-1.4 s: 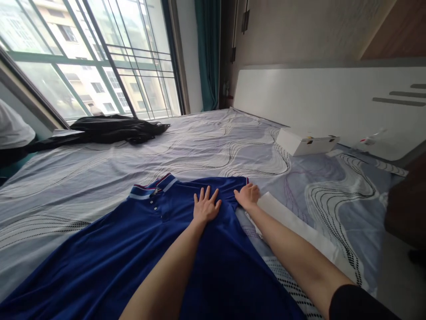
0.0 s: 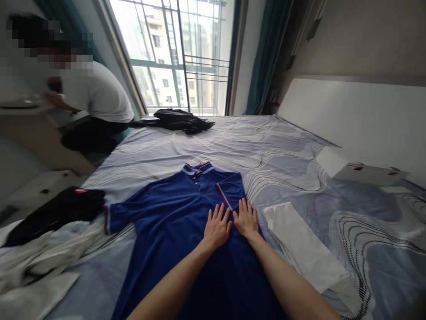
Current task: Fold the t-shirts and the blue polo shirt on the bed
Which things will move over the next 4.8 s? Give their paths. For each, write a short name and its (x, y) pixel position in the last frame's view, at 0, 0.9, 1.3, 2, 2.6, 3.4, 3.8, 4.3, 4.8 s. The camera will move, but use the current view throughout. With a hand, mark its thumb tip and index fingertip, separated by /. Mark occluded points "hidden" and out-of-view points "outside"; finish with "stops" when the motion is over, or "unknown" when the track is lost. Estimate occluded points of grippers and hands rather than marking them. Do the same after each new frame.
blue polo shirt: (190, 240) (203, 272) (207, 277) (200, 271) (198, 245) (207, 239) (207, 235) (202, 251) (202, 251)
left hand: (229, 219)/(228, 206) outside outside (169, 251)/(172, 232) (118, 213)/(107, 212) (162, 178)/(164, 180) (167, 196)/(166, 187) (175, 223)/(171, 209) outside/(190, 306)
right hand: (235, 212)/(240, 201) outside/(310, 313) outside (175, 246)/(179, 224) (140, 225)/(147, 209) (165, 210)/(166, 207) (166, 219)/(175, 202) (241, 216)/(249, 204) outside/(220, 295)

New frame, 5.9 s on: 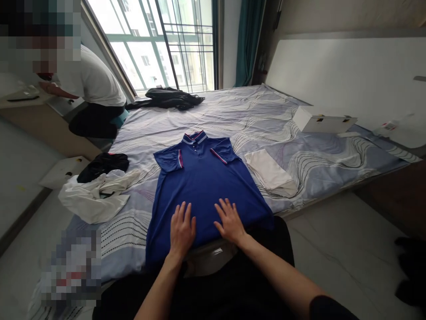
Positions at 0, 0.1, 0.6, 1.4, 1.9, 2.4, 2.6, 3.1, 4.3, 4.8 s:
blue polo shirt: (203, 189) (203, 189) (203, 189) (201, 174) (200, 170) (201, 174) (198, 169) (201, 181) (197, 201) (205, 204)
left hand: (190, 218)/(188, 206) (195, 216)/(193, 204) (177, 186)/(176, 180) (178, 144)/(173, 143) (184, 134)/(181, 133) (185, 137)/(183, 137) (183, 134)/(182, 134) (175, 170)/(179, 172) unknown
right hand: (218, 221)/(216, 204) (215, 220)/(213, 205) (224, 179)/(223, 171) (212, 140)/(214, 139) (207, 132)/(209, 131) (201, 136)/(204, 135) (202, 132)/(203, 130) (217, 160)/(216, 163) (230, 194)/(226, 195) (236, 175)/(237, 168)

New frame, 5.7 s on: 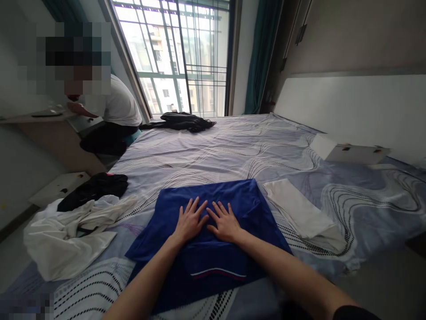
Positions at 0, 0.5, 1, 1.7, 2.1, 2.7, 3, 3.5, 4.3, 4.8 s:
blue polo shirt: (210, 233) (210, 233) (209, 236) (211, 233) (212, 236) (211, 245) (212, 241) stops
left hand: (203, 212)/(203, 198) (173, 261)/(180, 242) (152, 277)/(174, 261) (181, 241)/(172, 230) (137, 247)/(138, 248) (126, 259)/(125, 261) (202, 231)/(200, 216) (195, 223)/(193, 210) (186, 206)/(182, 196) unknown
right hand: (210, 218)/(210, 202) (252, 247)/(245, 229) (269, 250)/(256, 249) (228, 240)/(228, 223) (281, 226)/(282, 225) (291, 230)/(289, 227) (220, 236)/(222, 216) (237, 217)/(240, 203) (224, 197)/(224, 187) (218, 197)/(218, 186)

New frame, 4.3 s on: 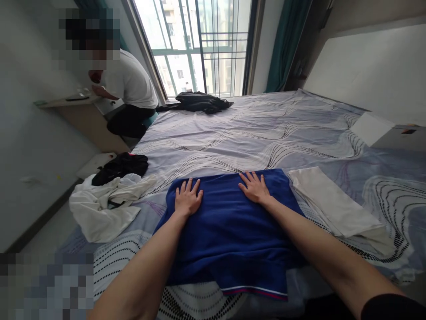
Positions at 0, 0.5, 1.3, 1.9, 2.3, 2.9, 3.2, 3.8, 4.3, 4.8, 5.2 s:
blue polo shirt: (230, 227) (230, 227) (229, 221) (227, 214) (227, 220) (225, 217) stops
right hand: (241, 183)/(241, 173) (235, 182)/(235, 171) (269, 175)/(270, 172) (299, 187)/(293, 187) (306, 238)/(292, 229) (253, 202)/(256, 188) (254, 201)/(256, 186) (265, 203)/(267, 190) (230, 207)/(234, 192) (293, 206)/(295, 193) (176, 245)/(183, 218)

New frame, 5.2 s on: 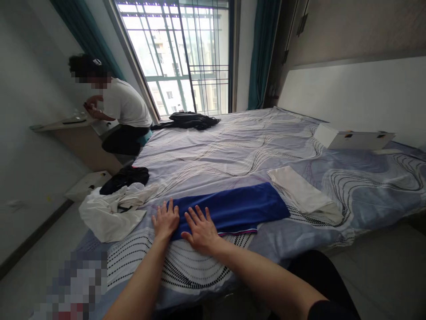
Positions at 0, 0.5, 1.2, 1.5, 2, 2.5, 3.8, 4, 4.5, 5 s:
blue polo shirt: (223, 212) (224, 211) (228, 208) (240, 204) (250, 207) (248, 206) (219, 224) stops
left hand: (176, 206)/(171, 199) (170, 218)/(162, 216) (185, 214)/(178, 211) (255, 203)/(251, 189) (250, 205)/(247, 194) (228, 196)/(224, 198) (215, 213)/(212, 201) (211, 211)/(207, 201) (211, 211)/(207, 198) (214, 218)/(207, 205)
right hand: (184, 231)/(187, 212) (182, 227)/(188, 216) (178, 200)/(179, 196) (243, 183)/(237, 180) (267, 194)/(267, 186) (269, 188)/(270, 189) (217, 213)/(216, 201) (220, 213)/(222, 199) (218, 210)/(219, 196) (223, 214)/(225, 200)

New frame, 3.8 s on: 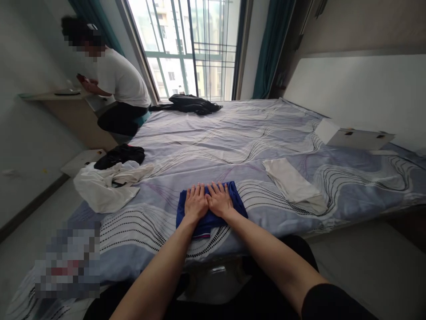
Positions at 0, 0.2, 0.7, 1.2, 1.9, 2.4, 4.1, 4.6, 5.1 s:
blue polo shirt: (210, 207) (211, 209) (211, 209) (211, 209) (211, 209) (221, 198) (277, 172) stops
left hand: (206, 197)/(205, 186) (203, 194)/(200, 186) (202, 194)/(199, 183) (205, 201)/(200, 189) (198, 199)/(193, 188) (203, 178)/(198, 177) (212, 204)/(213, 195) (128, 201)/(122, 194) (133, 199)/(138, 200)
right hand: (208, 197)/(209, 186) (211, 197)/(214, 185) (210, 194)/(212, 181) (214, 198)/(217, 185) (219, 195)/(230, 183) (244, 194)/(246, 190) unknown

